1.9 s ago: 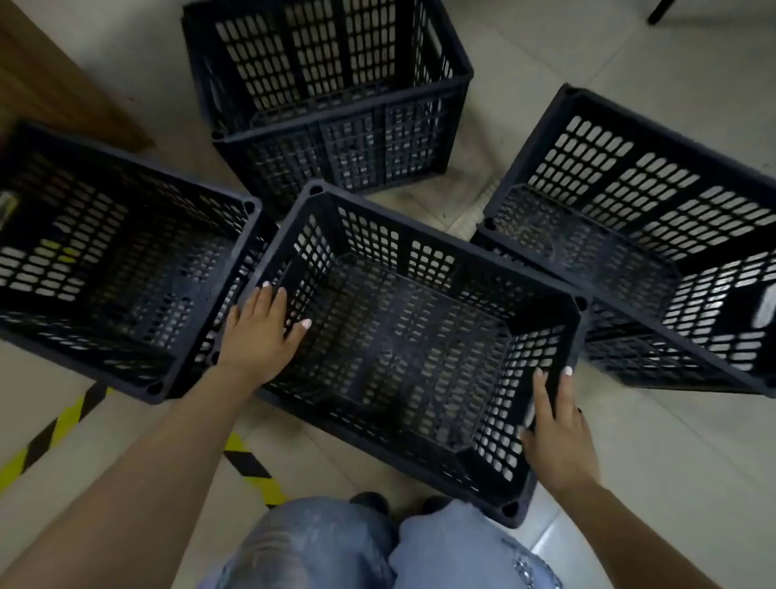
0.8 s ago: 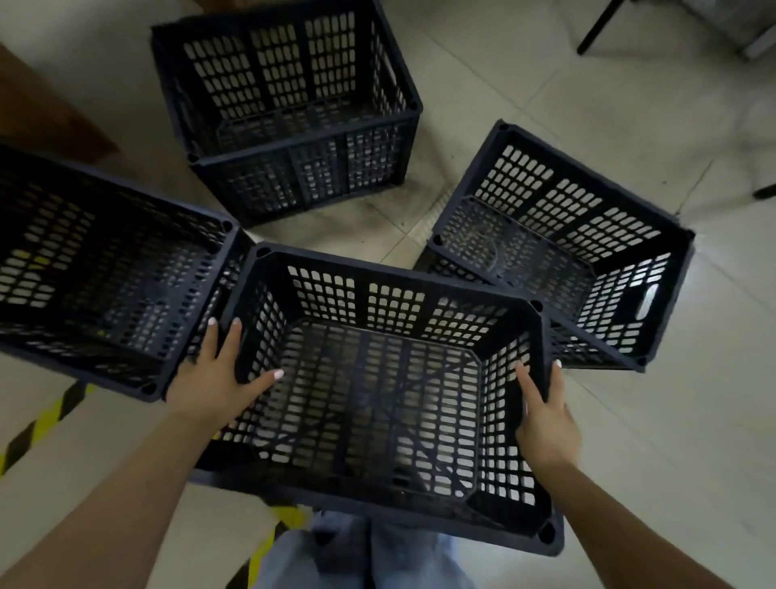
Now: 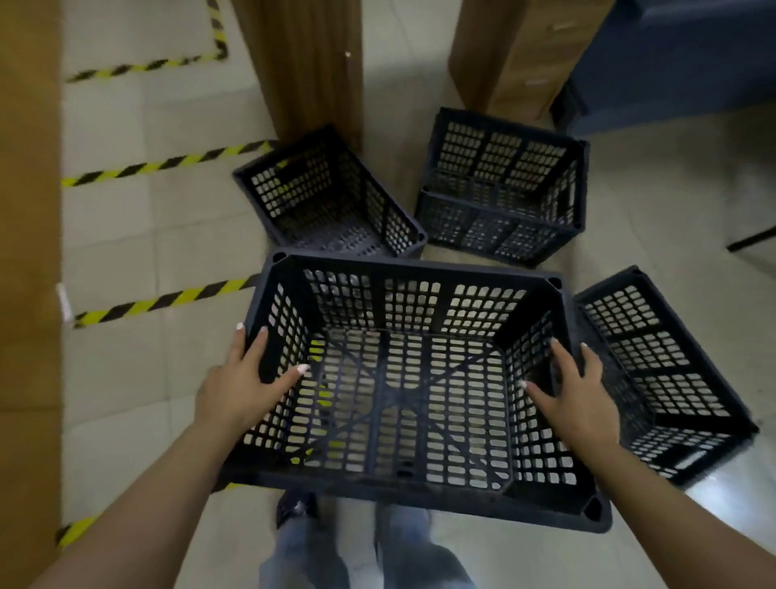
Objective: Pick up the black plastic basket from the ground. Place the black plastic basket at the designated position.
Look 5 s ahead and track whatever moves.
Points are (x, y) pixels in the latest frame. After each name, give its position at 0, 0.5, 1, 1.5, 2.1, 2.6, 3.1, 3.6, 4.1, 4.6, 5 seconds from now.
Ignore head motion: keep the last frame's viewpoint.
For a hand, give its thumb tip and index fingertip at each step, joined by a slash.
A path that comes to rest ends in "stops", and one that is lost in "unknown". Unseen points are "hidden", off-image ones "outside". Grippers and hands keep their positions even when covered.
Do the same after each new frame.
black plastic basket: (410, 389) (284, 418) (183, 409) (209, 383) (229, 375) (215, 372) (260, 325) stops
left hand: (302, 366)/(263, 325) (59, 471)/(23, 429) outside (32, 400)/(10, 384) (93, 397)/(77, 383) (85, 395)/(65, 379) (52, 397)/(54, 346) (322, 394)/(327, 322) (631, 440)/(608, 376) (727, 364)/(697, 321) (711, 311)/(698, 281)
right hand: (524, 383)/(554, 342) (334, 416)/(359, 377) (200, 385)/(222, 349) (226, 353)/(240, 329) (248, 358)/(260, 333) (230, 371)/(246, 336) (216, 406)/(249, 360) (441, 459)/(486, 419) (726, 539)/(775, 516) outside (768, 437)/outside

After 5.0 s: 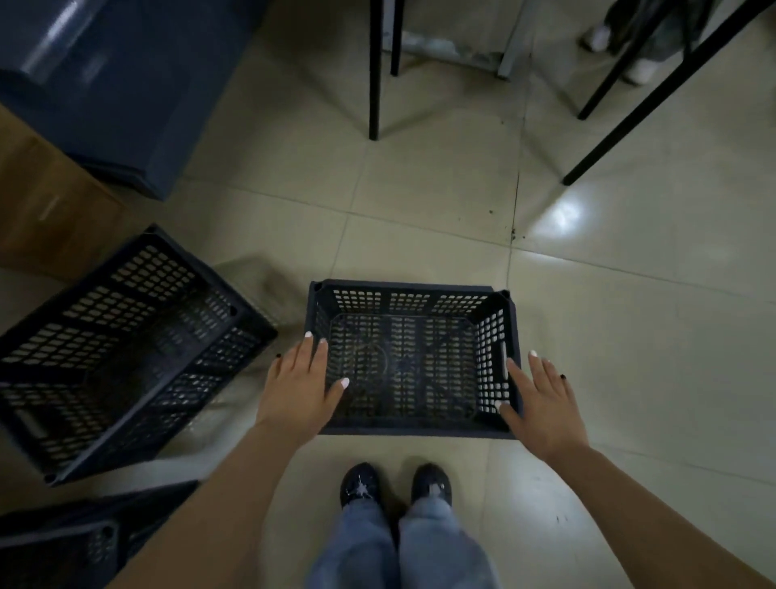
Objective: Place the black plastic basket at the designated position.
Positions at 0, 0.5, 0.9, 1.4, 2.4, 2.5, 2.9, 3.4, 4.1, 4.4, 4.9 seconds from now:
black plastic basket: (410, 358) (404, 364) (403, 368) (402, 380) (326, 446) (304, 468) outside outside outside outside outside
left hand: (349, 373)/(321, 334) (346, 354)/(327, 332) (342, 351)/(324, 330) (340, 355)/(320, 327) (140, 576)/(75, 553) outside outside unknown
right hand: (499, 395)/(513, 352) (485, 373)/(494, 344) (499, 374)/(495, 341) (494, 367)/(504, 330) (417, 364)/(410, 292) (387, 383)/(376, 307) outside/(236, 494) outside outside outside outside

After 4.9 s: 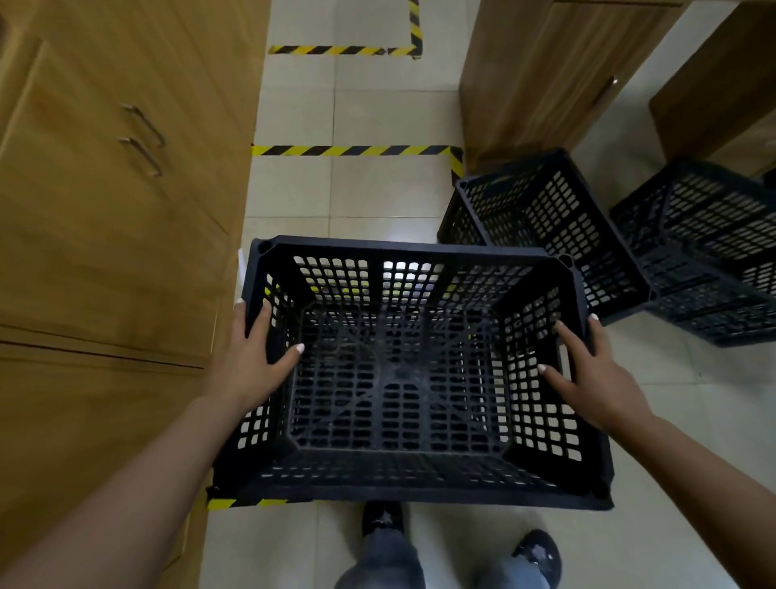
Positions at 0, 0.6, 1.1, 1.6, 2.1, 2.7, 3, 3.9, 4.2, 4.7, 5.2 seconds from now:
black plastic basket: (410, 370) (420, 377) (423, 373) (392, 372) (386, 364) (389, 362) (389, 365) (374, 383) (371, 387) (379, 407) (382, 428)
left hand: (302, 343)/(267, 299) (298, 365)/(260, 329) (304, 362)/(265, 329) (279, 370)/(242, 335) (271, 365)/(240, 331) (270, 361)/(237, 325) (270, 371)/(236, 336) (267, 404)/(233, 357) (268, 415)/(230, 365) (299, 479)/(239, 411) (300, 489)/(241, 413)
right hand: (542, 365)/(560, 322) (539, 380)/(553, 341) (526, 372)/(556, 339) (508, 356)/(538, 321) (518, 342)/(545, 316) (527, 339)/(550, 316) (515, 345)/(544, 314) (509, 406)/(558, 355) (512, 422)/(559, 368) (532, 462)/(566, 408) (549, 467)/(569, 414)

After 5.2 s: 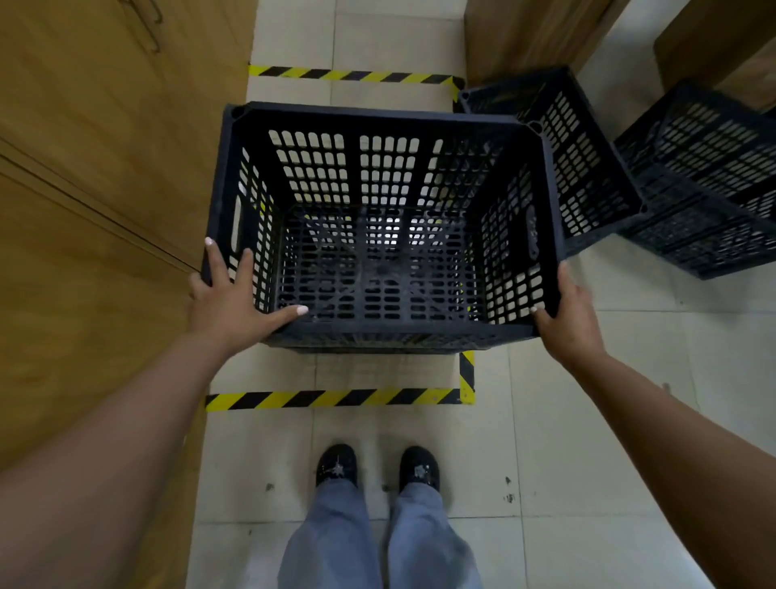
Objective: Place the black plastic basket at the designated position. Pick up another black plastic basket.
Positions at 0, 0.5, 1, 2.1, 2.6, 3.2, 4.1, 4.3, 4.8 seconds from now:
black plastic basket: (386, 233) (388, 235) (391, 237) (382, 297) (386, 269) (336, 264) stops
left hand: (304, 308)/(247, 248) (301, 305)/(247, 257) (300, 302)/(246, 255) (283, 245)/(231, 204) (282, 248)/(232, 199) (569, 168)/(553, 98) (662, 175)/(628, 139) (628, 181)/(597, 150) (603, 214)/(564, 194)
right hand: (538, 306)/(560, 256) (515, 305)/(561, 269) (508, 306)/(552, 273) (499, 257)/(526, 237) (496, 262)/(527, 225) (664, 219)/(705, 159) (757, 203)/(750, 181) (686, 210)/(668, 195) (598, 247)/(596, 225)

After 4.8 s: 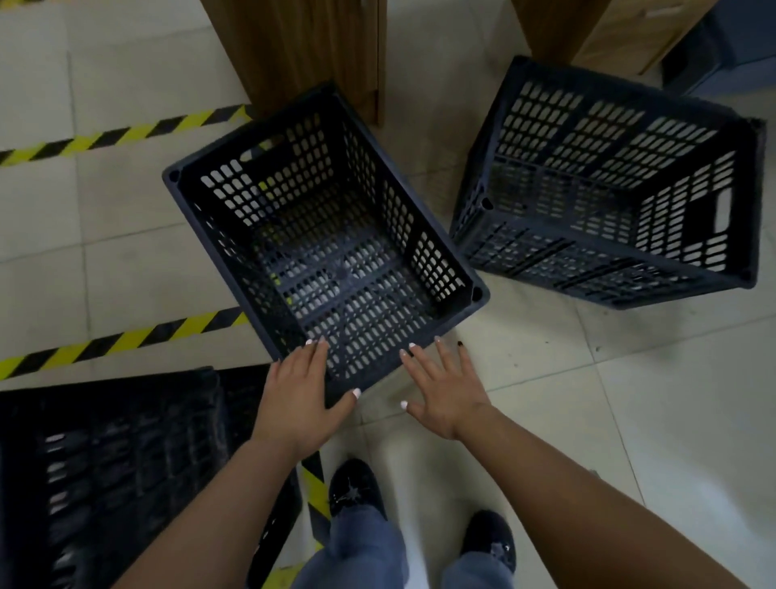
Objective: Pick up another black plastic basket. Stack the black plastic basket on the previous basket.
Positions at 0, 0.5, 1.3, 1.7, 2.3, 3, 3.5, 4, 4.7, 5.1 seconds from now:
black plastic basket: (325, 249) (366, 281) (498, 375) (494, 378) (502, 397) (752, 513) outside hidden hidden hidden
left hand: (361, 385)/(321, 332) (414, 398)/(368, 340) (466, 377)/(428, 324) (424, 371)/(398, 320) (422, 367)/(391, 322) (732, 428)/(529, 206) unknown
right hand: (402, 397)/(404, 347) (464, 403)/(462, 359) (617, 446)/(654, 406) (607, 420)/(653, 391) (654, 430)/(697, 401) outside unknown

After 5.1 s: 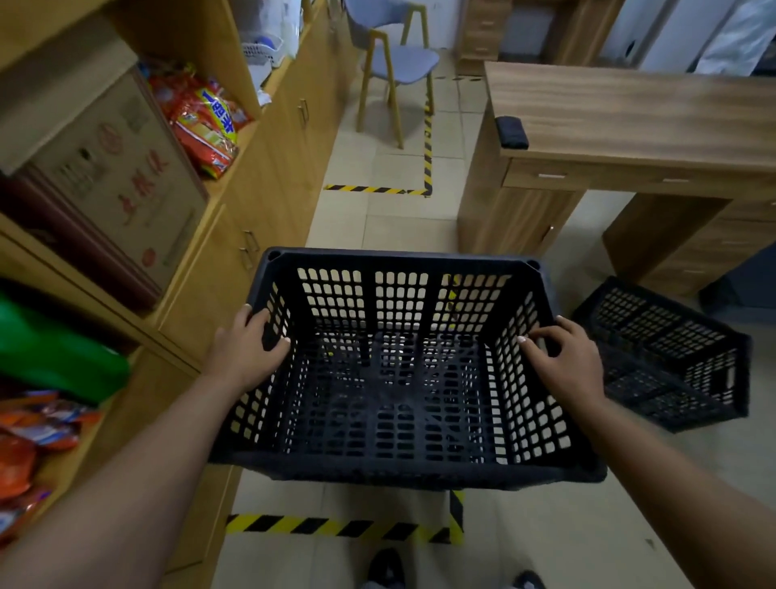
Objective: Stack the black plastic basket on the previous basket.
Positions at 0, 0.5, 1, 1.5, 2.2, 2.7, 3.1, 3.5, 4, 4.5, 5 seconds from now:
black plastic basket: (400, 370) (405, 372) (401, 371) (380, 355) (378, 351) (377, 357) (377, 357) (376, 359) stops
left hand: (288, 337)/(265, 309) (293, 359)/(264, 325) (288, 360)/(274, 329) (266, 331)/(256, 304) (267, 337)/(255, 313) (266, 346)/(253, 323) (268, 346)/(255, 321) (274, 361)/(253, 320) (263, 393)/(246, 344) (265, 401)/(246, 356) (269, 401)/(250, 356)
right hand: (519, 340)/(529, 339) (515, 374)/(532, 337) (508, 371)/(525, 341) (492, 350)/(510, 323) (486, 353)/(503, 331) (489, 357)/(504, 341) (490, 359)/(504, 344) (487, 381)/(505, 346) (512, 421)/(527, 374) (504, 429)/(517, 394) (498, 420)/(514, 387)

